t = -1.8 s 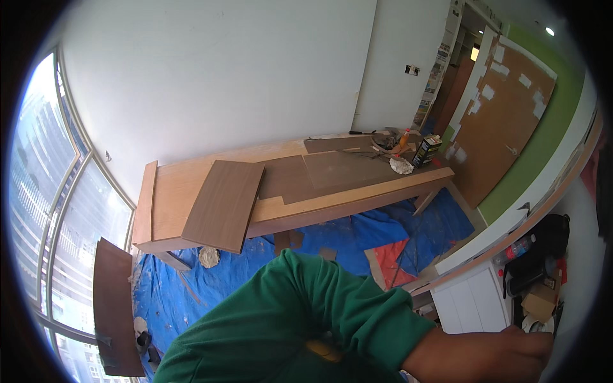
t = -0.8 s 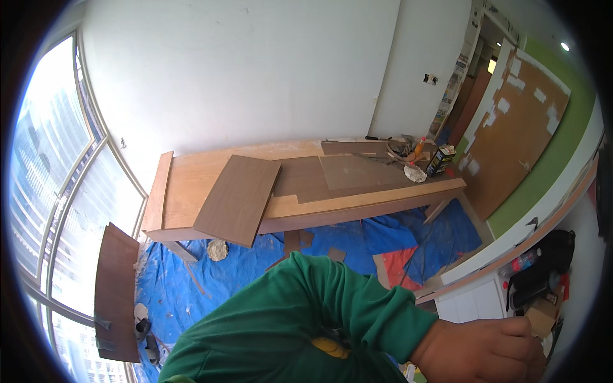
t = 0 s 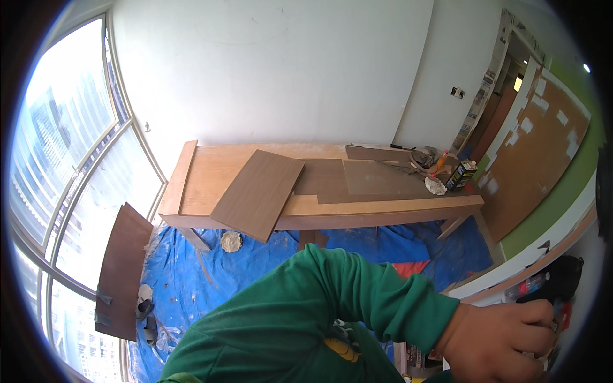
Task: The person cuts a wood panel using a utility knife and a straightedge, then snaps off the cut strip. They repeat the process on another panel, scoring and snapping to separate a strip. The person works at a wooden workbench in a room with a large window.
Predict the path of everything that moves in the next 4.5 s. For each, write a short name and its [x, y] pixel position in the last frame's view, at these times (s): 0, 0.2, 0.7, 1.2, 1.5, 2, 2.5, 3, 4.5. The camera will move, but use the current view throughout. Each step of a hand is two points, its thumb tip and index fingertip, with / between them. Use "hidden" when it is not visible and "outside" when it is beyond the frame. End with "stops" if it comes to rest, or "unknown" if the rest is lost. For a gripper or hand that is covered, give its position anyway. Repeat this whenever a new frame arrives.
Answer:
left hand: outside [507, 378]/[506, 366] [318, 276]/[319, 272] [254, 288]/[251, 288] [246, 300]/[245, 298] [261, 295]/[258, 294] [253, 297]/[253, 293] [264, 297]/[259, 297] [235, 251]/[236, 263]
right hand: [489, 327]/[494, 313] [495, 342]/[503, 325] [503, 366]/[519, 340] outside/[537, 344] outside/[533, 346] [505, 372]/[494, 343] outside/[508, 369] outside/[472, 378] [370, 325]/[373, 323]

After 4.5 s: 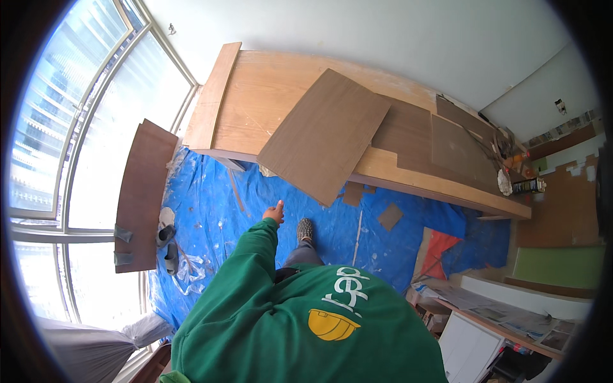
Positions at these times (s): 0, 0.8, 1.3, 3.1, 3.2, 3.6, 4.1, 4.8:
brown wood-grain panel with white back: [326, 134] [326, 139] [322, 140] [296, 138] [297, 137] [295, 135] stops
left hand: [282, 200]/[279, 210] [290, 182]/[291, 190] [272, 227]/[270, 230] [246, 170]/[248, 184] [248, 174]/[251, 188] [244, 175]/[250, 187] [249, 174]/[251, 184] [248, 171]/[247, 182]
right hand: [398, 305]/[400, 300] [407, 268]/[407, 268] [425, 204]/[423, 206] [399, 219]/[401, 220] [397, 220]/[399, 221] [386, 214]/[389, 216] stops

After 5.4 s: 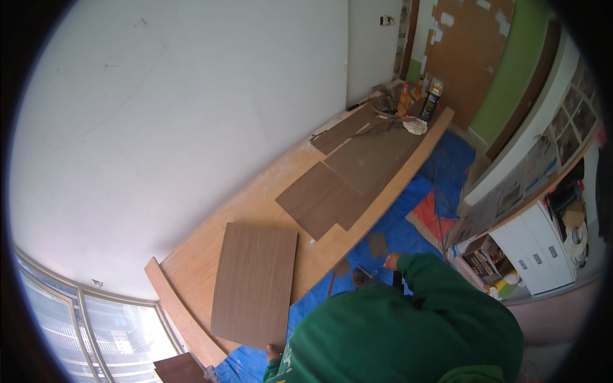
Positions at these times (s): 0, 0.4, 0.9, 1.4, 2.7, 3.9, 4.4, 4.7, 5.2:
brown wood-grain panel with white back: [255, 283] [254, 284] [254, 284] [255, 284] [263, 288] [224, 279] [228, 231] [237, 214] [240, 200]
left hand: [260, 340]/[273, 343] [262, 343]/[274, 346] [265, 343]/[276, 347] [268, 343]/[276, 348] [283, 345]/[292, 344] [224, 321]/[205, 303] [206, 248]/[181, 232] [208, 231]/[186, 214] [211, 211]/[176, 199]
right hand: [382, 266]/[386, 266] [380, 269]/[384, 268] [380, 269]/[385, 268] [379, 270]/[386, 269] [388, 263]/[391, 263] [366, 264]/[370, 261] [370, 247]/[376, 246] [375, 219]/[379, 219] [362, 209]/[362, 209]

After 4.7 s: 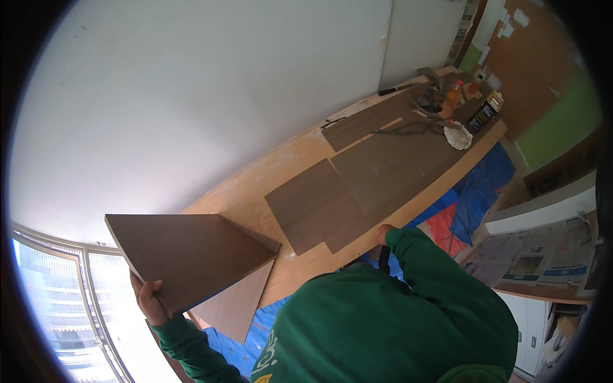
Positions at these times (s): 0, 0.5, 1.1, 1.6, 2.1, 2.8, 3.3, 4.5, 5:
brown wood-grain panel with white back: [189, 256] [192, 240] [193, 235] [175, 234] [170, 237] [170, 243] [161, 231] [193, 226] [211, 209]
left hand: [154, 283]/[140, 255] [154, 267]/[128, 240] [159, 258]/[131, 222] [174, 235]/[145, 209] [172, 229]/[137, 210] [170, 237]/[136, 217] [195, 221]/[157, 198] [305, 267]/[308, 268] [284, 260]/[298, 262]
right hand: [374, 239]/[379, 239] [362, 226]/[364, 223] [380, 231]/[385, 232] [386, 225]/[388, 225] [381, 216]/[384, 214] [381, 215]/[383, 217] [264, 192]/[260, 191] [174, 198]/[174, 178] [168, 170]/[174, 152]

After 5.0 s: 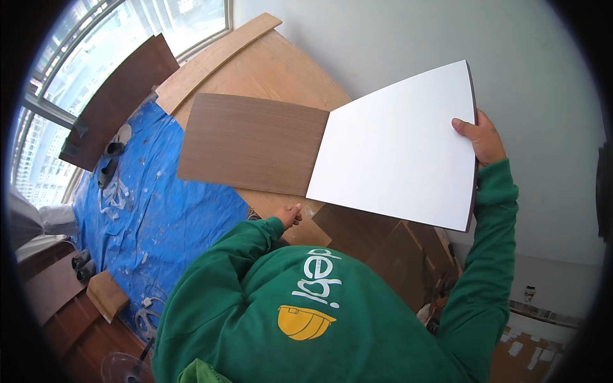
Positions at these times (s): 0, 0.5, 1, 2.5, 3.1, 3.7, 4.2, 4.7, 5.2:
brown wood-grain panel with white back: [397, 153] [426, 179] [381, 212] [356, 209] [386, 227] [390, 224] [379, 222] [377, 230] [361, 219]
left hand: [300, 203]/[300, 216] [302, 113]/[314, 124] [273, 107]/[285, 105] [274, 80]/[269, 89] [412, 250]/[413, 237] [407, 247]/[410, 236] [410, 247]/[408, 235] [416, 235]/[398, 221] [401, 184]/[371, 184]
right hand: [454, 117]/[456, 111] [503, 239]/[512, 203] [430, 269]/[438, 259] [414, 253]/[410, 246] [420, 249]/[407, 247] [332, 291]/[331, 294] [317, 313]/[315, 313] [332, 301]/[326, 302] [414, 294]/[410, 294]

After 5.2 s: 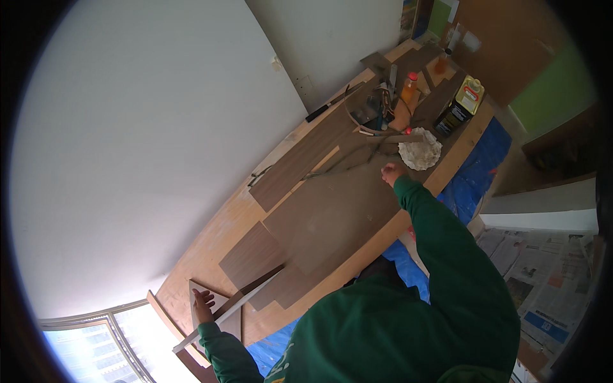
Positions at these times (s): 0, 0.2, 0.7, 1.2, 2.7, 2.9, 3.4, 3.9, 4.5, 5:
brown wood-grain panel with white back: [233, 304] [230, 305] [232, 310] [219, 312] [219, 328] [221, 325] [221, 324] [196, 342] stops
black and orange utility knife: [386, 101] [386, 101] [387, 100] hidden [308, 363] [317, 378] outside outside [176, 370] [175, 355]
left hand: [192, 289]/[208, 293] [192, 292]/[202, 297] [197, 300]/[206, 306] [201, 286]/[206, 292] [226, 328]/[218, 321] [222, 323]/[214, 315] [212, 328]/[206, 318] [183, 353]/[178, 348] [186, 359]/[182, 358] [190, 361]/[186, 358]
right hand: [381, 168]/[381, 173] [382, 133]/[383, 136] [386, 114]/[395, 103] [389, 98]/[395, 94] [330, 334]/[330, 327] [338, 351]/[338, 346] [329, 375]/[333, 369] [242, 373]/[246, 365] [197, 344]/[201, 341] [187, 328]/[194, 329]

